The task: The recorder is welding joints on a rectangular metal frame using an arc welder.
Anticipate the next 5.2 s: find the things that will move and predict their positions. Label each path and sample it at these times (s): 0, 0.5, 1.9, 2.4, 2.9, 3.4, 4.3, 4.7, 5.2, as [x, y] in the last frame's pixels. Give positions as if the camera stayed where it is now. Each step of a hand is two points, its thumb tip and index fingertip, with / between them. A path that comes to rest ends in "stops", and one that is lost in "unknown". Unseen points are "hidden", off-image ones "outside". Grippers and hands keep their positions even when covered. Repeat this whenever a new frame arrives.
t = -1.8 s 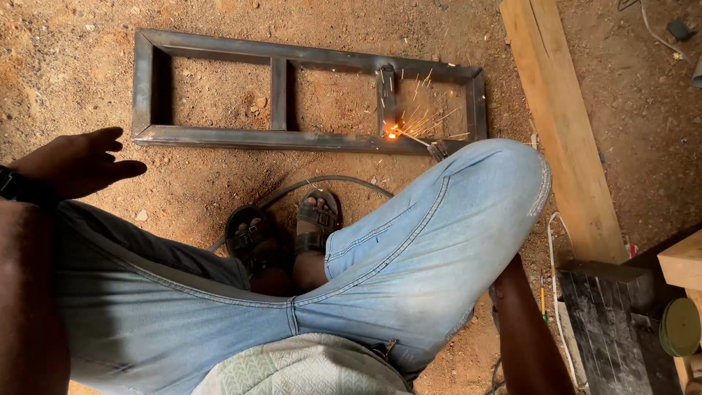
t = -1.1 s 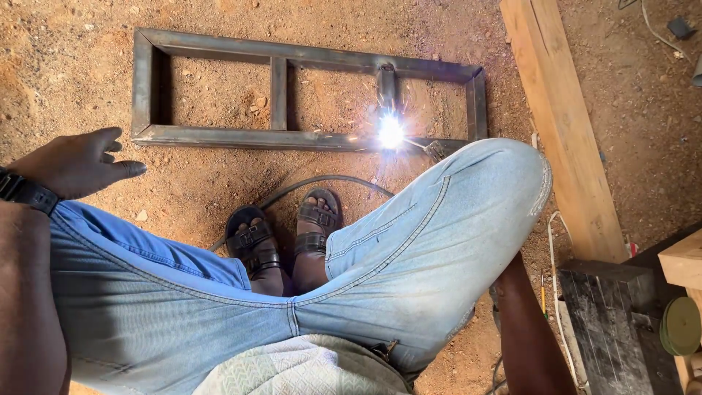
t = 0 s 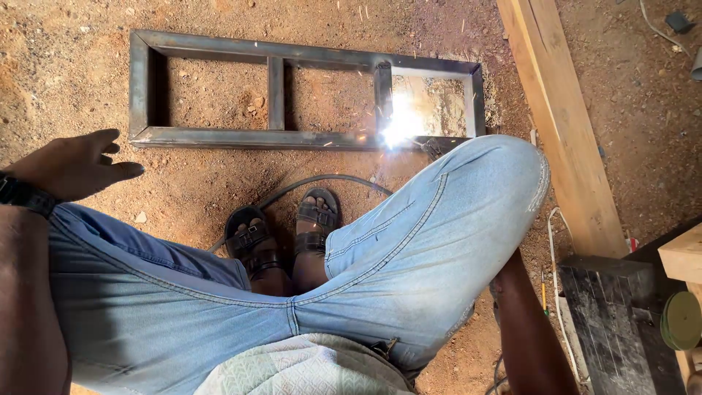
welding electrode holder with rod: hidden hidden [429, 145] [430, 148] [432, 143] [444, 143] [311, 51] [312, 53] [312, 58]
left hand: [140, 172]/[111, 144] [141, 171]/[109, 135] [143, 169]/[109, 131] [144, 172]/[113, 144] [143, 170]/[114, 131] [150, 171]/[122, 138] [270, 210]/[255, 185] [272, 218]/[260, 203] [268, 218]/[261, 206]

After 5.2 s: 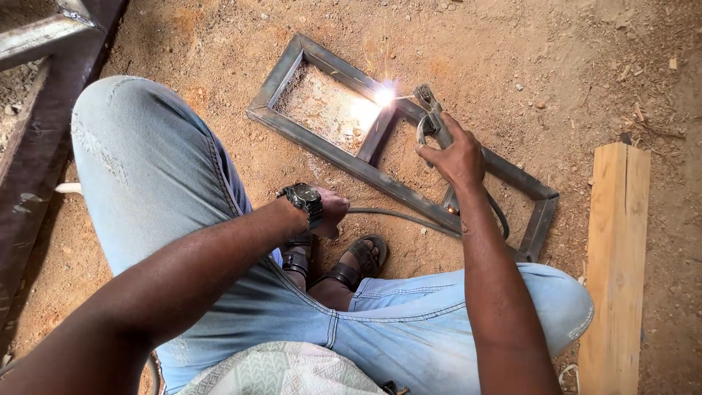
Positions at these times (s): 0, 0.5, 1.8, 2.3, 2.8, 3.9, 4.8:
left hand: [331, 232]/[329, 219] [336, 236]/[330, 220] [335, 236]/[335, 218] [335, 239]/[333, 221] [339, 237]/[336, 215] [390, 101]/[427, 129] [367, 78]/[400, 103]

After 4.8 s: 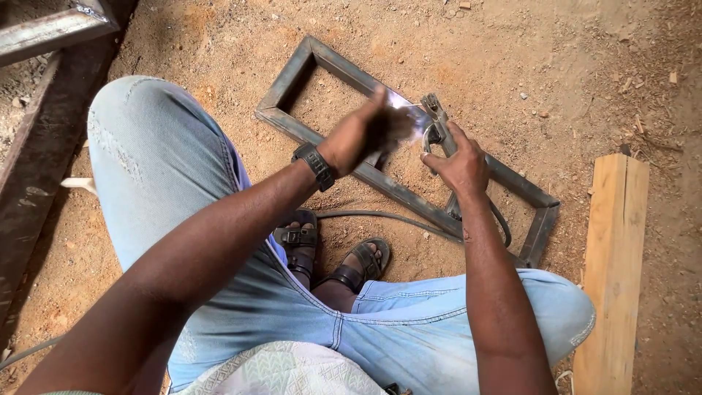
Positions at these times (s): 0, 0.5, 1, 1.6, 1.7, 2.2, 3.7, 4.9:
left hand: [372, 85]/[403, 110] [393, 107]/[424, 138] [393, 109]/[422, 140] [352, 90]/[371, 114] [357, 89]/[381, 113] [389, 108]/[423, 139] [387, 105]/[424, 128] [362, 89]/[388, 106]

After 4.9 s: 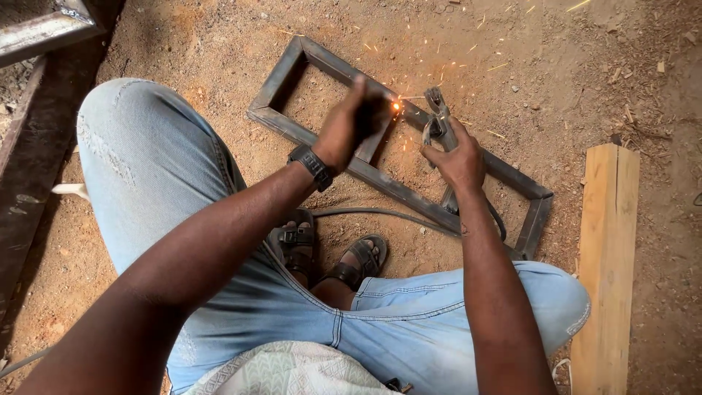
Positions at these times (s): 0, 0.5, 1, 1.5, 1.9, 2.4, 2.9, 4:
welding electrode holder with rod: [442, 121] [435, 126] [417, 160] [400, 179] [398, 184] [399, 184] [398, 185] [399, 177]
left hand: [359, 78]/[386, 96] [388, 102]/[420, 126] [358, 79]/[392, 111] [324, 89]/[359, 117] [355, 105]/[386, 142] [367, 107]/[392, 145] [369, 110]/[394, 147] [356, 101]/[385, 133]
right hand: [422, 154]/[453, 119] [417, 158]/[445, 124] [391, 191]/[422, 167] [373, 212]/[404, 184] [370, 215]/[407, 183] [370, 215]/[407, 186] [372, 214]/[403, 191] [374, 207]/[402, 186]

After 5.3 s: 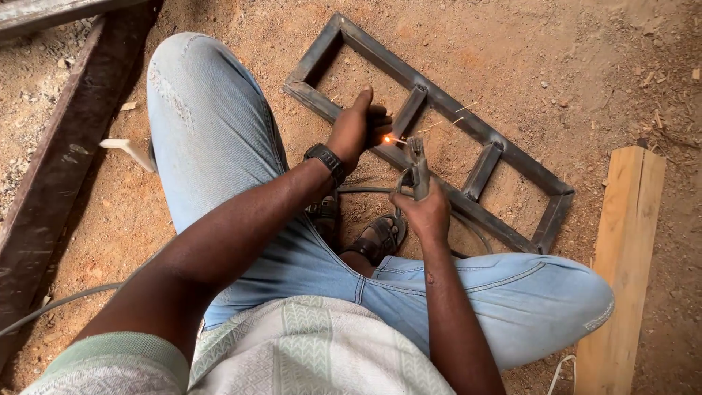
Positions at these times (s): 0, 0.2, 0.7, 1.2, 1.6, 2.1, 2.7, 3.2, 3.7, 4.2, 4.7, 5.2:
left hand: [368, 89]/[389, 114] [370, 90]/[391, 117] [402, 126]/[417, 167] [404, 152]/[415, 175] [374, 136]/[391, 138] [393, 146]/[407, 154] [403, 152]/[413, 165] [378, 139]/[390, 141] [393, 155]/[408, 158] [398, 165]/[414, 172] [395, 154]/[406, 159] [367, 132]/[378, 127]
right hand: [391, 197]/[423, 178] [390, 198]/[422, 182] [392, 201]/[418, 187] [391, 202]/[417, 188] [396, 196]/[423, 179] [392, 200]/[419, 187] [392, 200]/[418, 189] [393, 198]/[422, 185] [390, 202]/[421, 188] [391, 206]/[417, 191] [393, 203]/[423, 184] [391, 203]/[431, 185]

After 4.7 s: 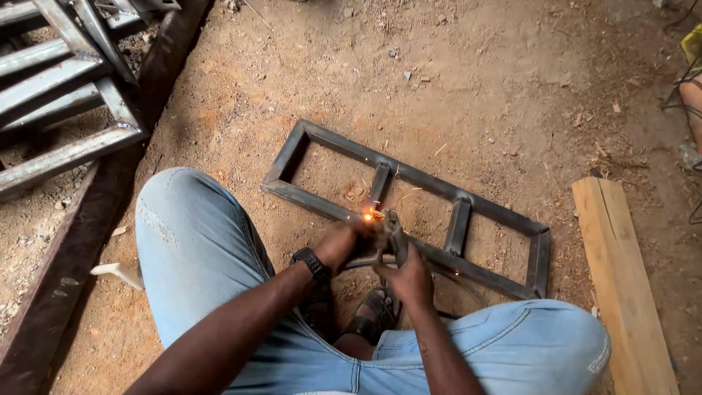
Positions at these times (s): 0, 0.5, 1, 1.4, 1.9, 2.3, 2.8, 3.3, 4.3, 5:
left hand: [366, 224]/[377, 226] [338, 208]/[347, 202] [376, 229]/[392, 236] [376, 230]/[388, 236] [340, 199]/[351, 194] [382, 222]/[392, 224] [384, 219]/[393, 225] [391, 94]/[402, 93] [310, 62]/[347, 89] [317, 74]/[347, 97]
right hand: [373, 269]/[399, 246] [372, 269]/[407, 245] [372, 269]/[395, 253] [375, 270]/[401, 254] [377, 263]/[404, 246] [375, 263]/[395, 245] [379, 261]/[401, 251] [341, 166]/[360, 135] [333, 153]/[349, 134] [328, 159]/[348, 139]

